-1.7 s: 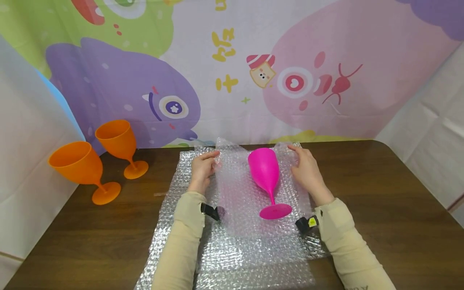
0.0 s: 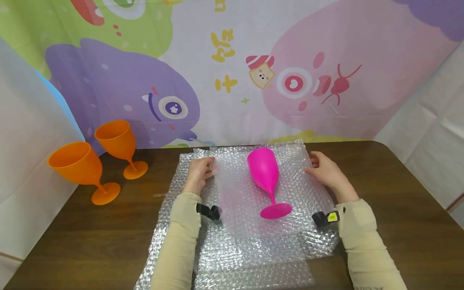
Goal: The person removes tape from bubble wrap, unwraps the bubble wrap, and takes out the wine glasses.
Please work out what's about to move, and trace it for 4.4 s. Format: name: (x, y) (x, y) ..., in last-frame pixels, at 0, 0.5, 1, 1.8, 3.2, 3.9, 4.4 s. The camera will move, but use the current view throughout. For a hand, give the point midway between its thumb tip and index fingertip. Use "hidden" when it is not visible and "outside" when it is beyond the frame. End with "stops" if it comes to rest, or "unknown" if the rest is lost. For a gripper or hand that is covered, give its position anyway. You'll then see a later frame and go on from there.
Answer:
pink plastic wine glass: (265, 176) (265, 176) (265, 176) (265, 176) (259, 175) (257, 169) (253, 158)
left hand: (213, 159) (213, 155) (207, 143) (242, 145) (251, 165) (251, 162) (247, 152)

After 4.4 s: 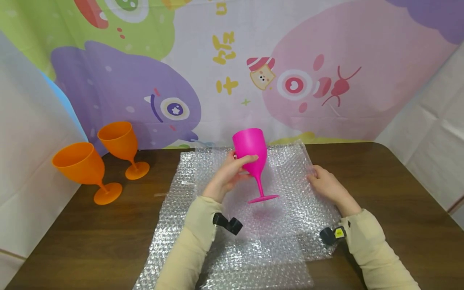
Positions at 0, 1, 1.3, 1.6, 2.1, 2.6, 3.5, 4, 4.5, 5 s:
pink plastic wine glass: (253, 159) (230, 142) (221, 139) (212, 136) (200, 134) (185, 132) (157, 133) (143, 138) (132, 145) (128, 153)
left hand: (248, 152) (227, 138) (218, 135) (209, 133) (200, 131) (184, 130) (155, 128) (141, 131) (132, 139) (131, 147)

